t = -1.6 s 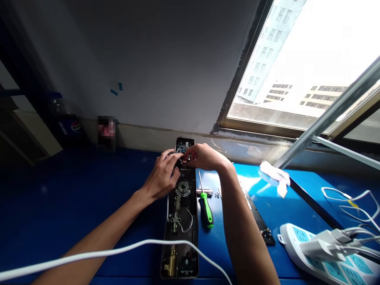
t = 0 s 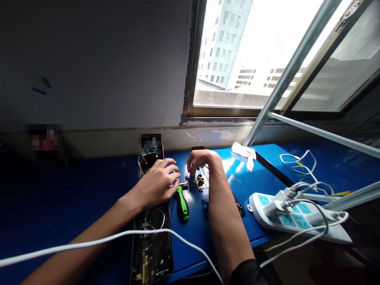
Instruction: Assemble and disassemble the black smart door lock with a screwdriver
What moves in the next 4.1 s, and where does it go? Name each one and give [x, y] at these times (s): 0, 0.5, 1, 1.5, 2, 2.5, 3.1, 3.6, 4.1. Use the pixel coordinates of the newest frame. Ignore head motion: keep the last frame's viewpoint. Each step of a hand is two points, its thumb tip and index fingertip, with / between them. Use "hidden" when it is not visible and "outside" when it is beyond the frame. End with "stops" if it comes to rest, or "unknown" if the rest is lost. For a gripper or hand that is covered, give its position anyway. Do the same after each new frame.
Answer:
green and black screwdriver: [181, 199] [181, 199] [181, 199] [183, 199] [182, 184] [171, 179] [170, 182] [162, 177] [157, 176]
left hand: [178, 181]/[181, 182] [178, 180]/[179, 181] [167, 173]/[173, 168] [145, 166]/[146, 152] [142, 168]/[143, 147] [139, 172]/[144, 152] [144, 180]/[150, 157] [157, 184]/[170, 175] [158, 179]/[168, 171]
right hand: [188, 174]/[189, 172] [184, 174]/[185, 174] [185, 171]/[182, 167] [166, 179]/[169, 177] [173, 164]/[174, 159] [162, 156]/[169, 150] [160, 158]/[167, 151] [153, 153]/[162, 147] [154, 162]/[163, 158]

